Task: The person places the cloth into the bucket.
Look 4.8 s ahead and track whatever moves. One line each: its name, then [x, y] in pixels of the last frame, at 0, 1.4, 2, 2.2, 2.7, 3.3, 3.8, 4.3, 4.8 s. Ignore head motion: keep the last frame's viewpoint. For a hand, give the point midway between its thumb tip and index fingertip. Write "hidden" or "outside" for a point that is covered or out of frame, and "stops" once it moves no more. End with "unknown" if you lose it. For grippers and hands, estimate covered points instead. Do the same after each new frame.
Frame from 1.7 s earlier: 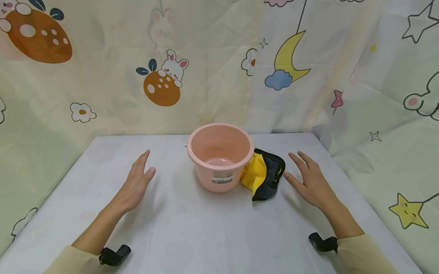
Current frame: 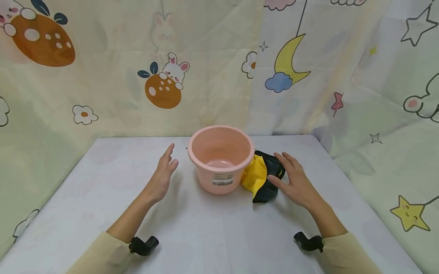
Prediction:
yellow and black cloth: [263, 176] [262, 175] [261, 175] [260, 175] [261, 175] [259, 173] [267, 166] [275, 159] [277, 153]
left hand: [176, 151] [193, 148] stops
right hand: [274, 166] [263, 173] [257, 172] [256, 174] [257, 176] [261, 172] [274, 165] [283, 158] [285, 151]

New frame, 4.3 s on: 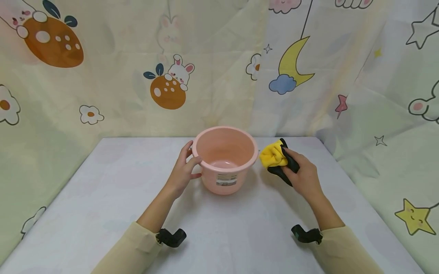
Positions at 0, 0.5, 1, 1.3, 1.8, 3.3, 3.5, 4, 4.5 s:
yellow and black cloth: [279, 160] [281, 154] [282, 146] [279, 141] [268, 133] [226, 143] [224, 142] [222, 146] [221, 148]
right hand: [287, 159] [288, 153] [290, 145] [288, 140] [278, 132] [231, 140] [227, 141] [223, 145] [222, 147]

